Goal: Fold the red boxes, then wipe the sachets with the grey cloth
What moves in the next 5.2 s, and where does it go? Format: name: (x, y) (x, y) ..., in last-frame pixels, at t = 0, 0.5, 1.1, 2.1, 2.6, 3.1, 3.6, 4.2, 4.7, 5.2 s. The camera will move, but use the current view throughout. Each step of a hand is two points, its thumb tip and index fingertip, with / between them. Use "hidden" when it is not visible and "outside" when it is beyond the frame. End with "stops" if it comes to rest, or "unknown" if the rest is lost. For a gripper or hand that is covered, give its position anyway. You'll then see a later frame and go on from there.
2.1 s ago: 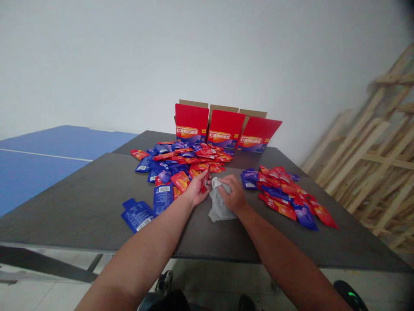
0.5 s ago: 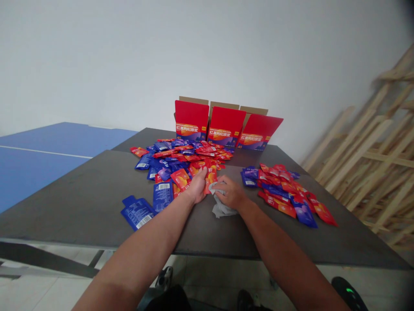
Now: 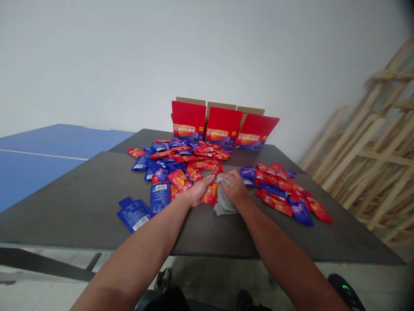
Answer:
grey cloth: (224, 200) (225, 195) (215, 205) (216, 201) (215, 203) (219, 202) stops
red sachet: (212, 192) (207, 184) (207, 182) (202, 184) (209, 183) (212, 191) (207, 182) (209, 190) (249, 162) (252, 166)
left hand: (216, 176)/(222, 177) (208, 169)/(217, 177) (211, 170)/(221, 180) (206, 170)/(212, 178) (216, 173)/(222, 177) (221, 177)/(226, 182) (212, 173)/(218, 178) (218, 179)/(222, 179) (219, 183)/(222, 178) (220, 185)/(222, 178)
right hand: (222, 180)/(219, 177) (231, 174)/(228, 172) (209, 190)/(207, 187) (215, 186)/(213, 182) (213, 186)/(211, 183) (226, 175)/(226, 174) (223, 176)/(222, 176) (221, 179)/(221, 178) (259, 161)/(259, 162) (257, 171)/(258, 173)

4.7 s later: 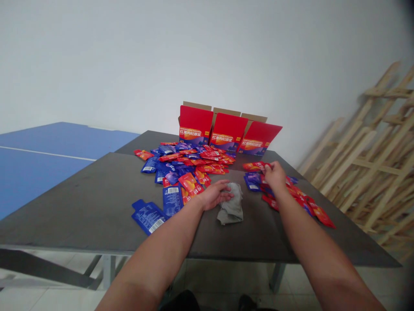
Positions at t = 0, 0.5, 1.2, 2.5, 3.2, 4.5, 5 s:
grey cloth: (231, 206) (231, 206) (231, 206) (231, 206) (231, 206) (233, 205) (237, 200)
red sachet: hidden hidden (208, 169) (215, 177) (225, 186) (221, 185) (224, 191)
left hand: (229, 187)/(230, 181) (229, 188)/(230, 182) (228, 188)/(230, 182) (227, 185)/(230, 184) (226, 187)/(231, 182) (224, 178)/(228, 174) (228, 185)/(230, 184)
right hand: (265, 166)/(264, 167) (261, 175)/(262, 177) (214, 176)/(208, 165) (214, 176)/(213, 177) (235, 183)/(232, 170) (226, 189)/(221, 185) (236, 180)/(233, 177)

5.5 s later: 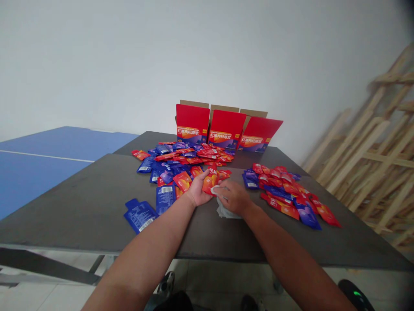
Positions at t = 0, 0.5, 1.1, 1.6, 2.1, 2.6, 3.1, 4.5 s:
grey cloth: (226, 208) (226, 204) (232, 196) (220, 211) (224, 202) (228, 198) (224, 204) (231, 199)
red sachet: (211, 181) (215, 191) (216, 186) (217, 180) (217, 190) (211, 181) (209, 173) (219, 190)
left hand: (211, 172)/(220, 173) (219, 176)/(228, 183) (217, 175)/(225, 181) (218, 175)/(226, 181) (225, 180)/(230, 185) (213, 175)/(220, 176) (206, 170)/(210, 169) (223, 184)/(228, 182)
right hand: (219, 195)/(214, 191) (223, 185)/(219, 180) (237, 176)/(235, 173) (213, 197)/(208, 193) (227, 180)/(224, 175) (236, 175)/(235, 172) (225, 186)/(223, 182) (234, 178)/(232, 175)

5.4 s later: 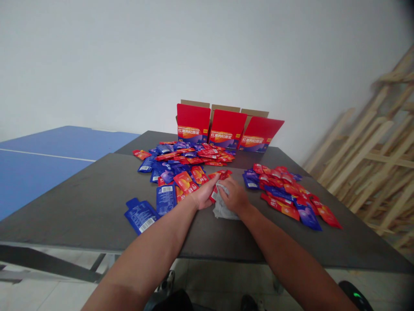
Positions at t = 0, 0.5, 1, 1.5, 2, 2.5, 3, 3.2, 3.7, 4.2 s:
grey cloth: (224, 206) (230, 199) (219, 211) (224, 203) (231, 198) (222, 206) (217, 208) stops
red sachet: (217, 187) (219, 189) (216, 181) (218, 192) (219, 189) (212, 179) (219, 175) (220, 176) (251, 176) (260, 199)
left hand: (219, 176)/(231, 185) (222, 180)/(227, 187) (220, 177)/(228, 182) (226, 180)/(231, 188) (222, 181)/(226, 186) (213, 174)/(216, 170) (224, 178)/(219, 172) (226, 180)/(221, 175) (228, 184)/(225, 179) (228, 184)/(226, 181)
right hand: (220, 187)/(216, 184) (235, 176)/(235, 175) (213, 198)/(209, 194) (229, 180)/(227, 175) (236, 176)/(235, 174) (221, 188)/(224, 172) (225, 182)/(224, 179) (228, 180)/(228, 180) (259, 177)/(258, 180) (267, 205)/(263, 205)

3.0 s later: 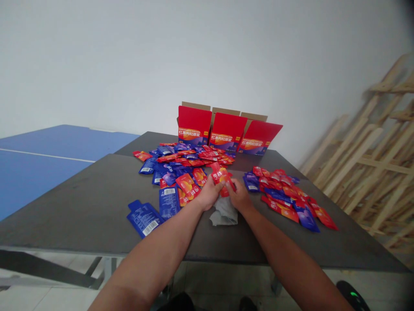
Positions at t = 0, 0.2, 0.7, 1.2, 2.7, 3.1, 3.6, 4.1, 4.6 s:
grey cloth: (224, 213) (224, 213) (224, 213) (224, 213) (224, 213) (224, 213) (225, 209) (232, 207) (232, 207)
red sachet: (221, 177) (223, 178) (252, 178) (261, 201) hidden (271, 201) stops
left hand: (226, 180)/(221, 174) (228, 182)/(222, 177) (229, 187)/(226, 182) (229, 186)/(227, 183) (226, 185)/(225, 184) (211, 172)/(225, 178) (208, 176)/(212, 165) (209, 176)/(216, 170) (219, 186)/(222, 176)
right hand: (226, 184)/(225, 182) (230, 182)/(229, 183) (259, 180)/(258, 182) (267, 207)/(262, 207) (226, 172)/(224, 171) (229, 184)/(221, 181) (219, 192)/(223, 181) (222, 195)/(218, 191) (220, 189)/(217, 186)

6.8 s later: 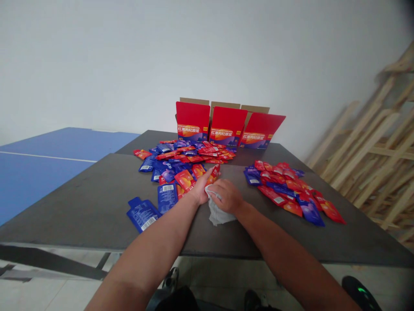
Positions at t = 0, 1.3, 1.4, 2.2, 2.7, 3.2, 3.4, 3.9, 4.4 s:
grey cloth: (219, 210) (226, 198) (227, 204) (229, 200) (234, 193) (224, 208) (225, 207) (228, 201) (228, 196)
red sachet: (213, 176) (208, 176) (208, 176) (221, 181) (218, 181) (216, 177) (216, 180) (219, 184) (212, 177)
left hand: (215, 168)/(222, 170) (212, 170)/(215, 167) (210, 170)/(214, 166) (225, 176)/(227, 178) (219, 172)/(225, 176) (216, 169)/(225, 178) (218, 170)/(228, 180) (221, 173)/(230, 182) (209, 165)/(220, 174)
right hand: (211, 193)/(208, 191) (226, 179)/(225, 178) (221, 187)/(219, 186) (225, 181)/(225, 180) (238, 171)/(238, 171) (214, 194)/(211, 192) (216, 190)/(212, 188) (224, 179)/(223, 179) (228, 178)/(226, 176)

